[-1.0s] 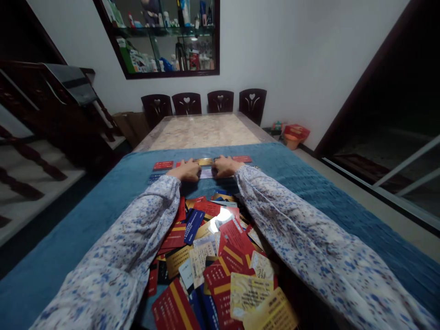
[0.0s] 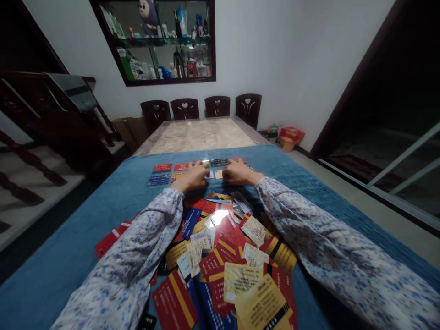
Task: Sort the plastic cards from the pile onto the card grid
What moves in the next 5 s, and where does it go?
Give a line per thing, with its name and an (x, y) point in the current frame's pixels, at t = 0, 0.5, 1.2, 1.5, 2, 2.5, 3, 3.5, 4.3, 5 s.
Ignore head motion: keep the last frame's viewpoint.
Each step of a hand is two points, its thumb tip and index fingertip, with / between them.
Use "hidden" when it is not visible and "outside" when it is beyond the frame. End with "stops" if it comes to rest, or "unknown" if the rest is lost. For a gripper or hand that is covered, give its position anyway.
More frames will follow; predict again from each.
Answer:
lavender plastic card: hidden hidden hidden hidden (233, 197) (235, 197) (238, 202) (241, 201) (241, 190) (245, 193)
left hand: (202, 180)/(207, 180) (209, 190)/(214, 193) (218, 192)/(219, 195) (222, 192)/(224, 196) (228, 196)/(228, 198) (230, 198)/(230, 199) (238, 198)/(234, 200) (236, 197)/(233, 198) (232, 188)/(235, 182) (242, 201)/(238, 200)
right hand: (226, 180)/(225, 181) (224, 193)/(225, 191) (232, 192)/(230, 192) (235, 195)/(233, 193) (236, 198)/(235, 195) (238, 203)/(237, 198) (238, 199)/(240, 197) (242, 195)/(238, 189) (249, 190)/(242, 187) (249, 195)/(245, 191)

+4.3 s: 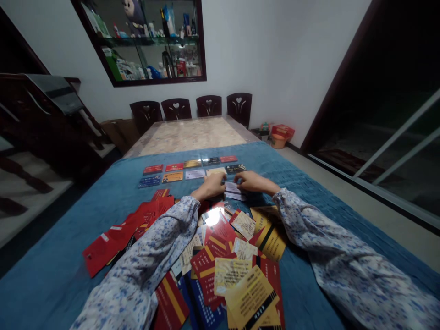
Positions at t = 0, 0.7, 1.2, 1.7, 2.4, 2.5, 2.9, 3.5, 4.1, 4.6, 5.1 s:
lavender plastic card: (232, 188) (237, 191) (240, 191) (241, 190) (236, 183) (236, 183) (235, 183) (235, 182) (234, 181) (222, 173) (200, 169)
left hand: (223, 186)/(226, 181) (233, 198)/(230, 198) (233, 198)/(229, 200) (229, 192)/(231, 196) unknown
right hand: (240, 187)/(233, 185) (240, 192)/(236, 189) (245, 200)/(241, 195) (248, 189)/(243, 192) (244, 183)/(238, 178) (245, 184)/(238, 178) (243, 189)/(235, 177) (242, 189)/(235, 176) (243, 188)/(238, 175) (234, 183)/(230, 175) (213, 176)/(211, 171)

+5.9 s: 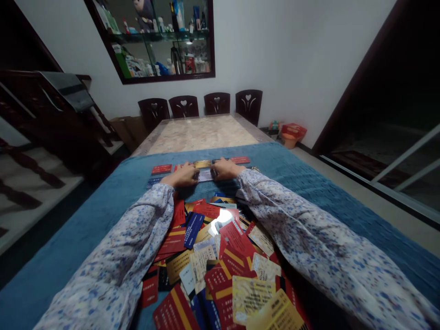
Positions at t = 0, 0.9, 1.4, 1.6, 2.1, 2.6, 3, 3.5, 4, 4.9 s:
lavender plastic card: (249, 197) (249, 197) (249, 197) (249, 197) (249, 197) (249, 197) (252, 196) (254, 195) (253, 193) (253, 187)
left hand: (196, 183)/(197, 179) (193, 182)/(195, 182) (198, 179)/(200, 176) (202, 179)/(206, 175) (225, 188)/(230, 185) (240, 198)/(242, 197) (246, 202)/(246, 203) (245, 202)/(245, 204) (246, 200)/(244, 203) (242, 185)/(248, 185)

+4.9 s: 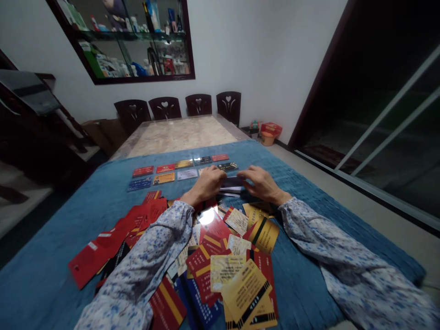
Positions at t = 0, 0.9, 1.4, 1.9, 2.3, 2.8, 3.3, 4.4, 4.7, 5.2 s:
lavender plastic card: (232, 182) (231, 183) (231, 183) (231, 185) (231, 185) (232, 185) (231, 183) (195, 173) (188, 173) (185, 173)
left hand: (221, 180)/(226, 180) (220, 189)/(226, 179) (221, 191)/(224, 183) (223, 193)/(222, 186) (223, 194)/(222, 187) (223, 193)/(222, 186) (221, 191)/(220, 183) (187, 183)/(188, 176) (181, 181)/(182, 175) (180, 182)/(179, 178)
right hand: (242, 180)/(236, 177) (240, 186)/(232, 177) (240, 189)/(233, 178) (239, 190)/(234, 180) (239, 190)/(234, 180) (241, 192)/(236, 180) (240, 190)/(237, 179) (207, 181)/(206, 173) (202, 177)/(199, 171) (198, 179)/(196, 173)

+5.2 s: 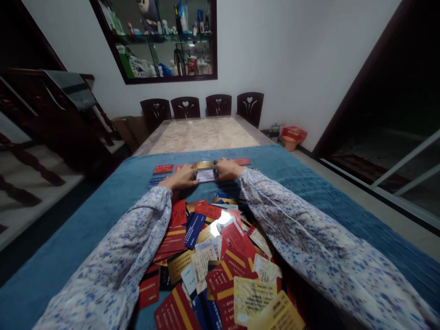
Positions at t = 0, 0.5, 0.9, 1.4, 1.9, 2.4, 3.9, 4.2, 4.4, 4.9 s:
left hand: (198, 183)/(197, 178) (198, 182)/(196, 181) (198, 183)/(196, 181) (198, 182)/(196, 182) (199, 180)/(200, 175) (212, 180)/(214, 180) (243, 201)/(243, 204) (244, 201)/(242, 203) (244, 199)/(243, 204) (241, 190)/(247, 195)
right hand: (217, 182)/(215, 175) (217, 182)/(216, 176) (217, 181)/(216, 178) (217, 181)/(215, 177) (220, 176)/(217, 172) (240, 170)/(238, 173) (261, 208)/(259, 201) (263, 206)/(260, 201) (264, 203)/(260, 200) (265, 190)/(261, 192)

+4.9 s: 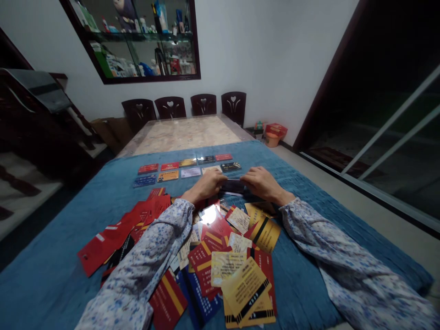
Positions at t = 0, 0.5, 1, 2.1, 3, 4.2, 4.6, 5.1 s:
lavender plastic card: (232, 185) (233, 183) (233, 183) (233, 181) (233, 182) (201, 174) (193, 172) (191, 172)
left hand: (221, 183)/(227, 187) (219, 183)/(227, 180) (221, 185)/(226, 181) (223, 190)/(225, 182) (222, 189)/(224, 183) (189, 182)/(192, 178) (183, 180)/(186, 176) (182, 178)/(184, 177)
right hand: (242, 181)/(239, 184) (245, 181)/(240, 178) (244, 188)/(237, 176) (243, 188)/(239, 177) (243, 189)/(241, 184) (211, 180)/(210, 175) (203, 178)/(203, 173) (201, 176)/(200, 172)

